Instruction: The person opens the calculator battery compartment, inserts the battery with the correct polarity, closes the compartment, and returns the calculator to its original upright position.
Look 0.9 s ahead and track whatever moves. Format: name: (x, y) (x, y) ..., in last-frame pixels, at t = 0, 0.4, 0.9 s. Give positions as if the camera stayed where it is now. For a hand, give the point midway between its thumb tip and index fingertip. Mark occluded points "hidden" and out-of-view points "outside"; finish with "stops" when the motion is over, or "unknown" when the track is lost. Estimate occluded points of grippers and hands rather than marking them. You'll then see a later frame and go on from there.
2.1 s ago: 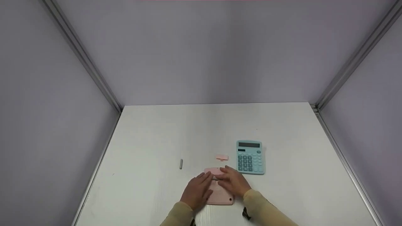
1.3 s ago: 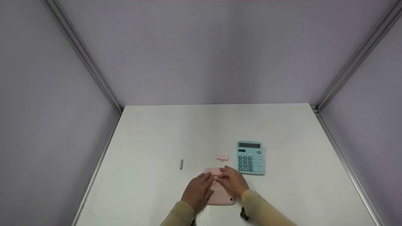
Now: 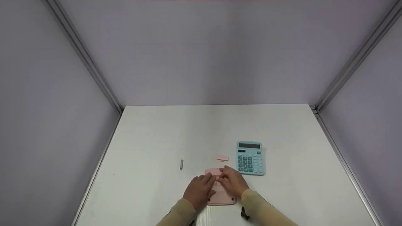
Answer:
right hand: (218, 179) (218, 179) (221, 187)

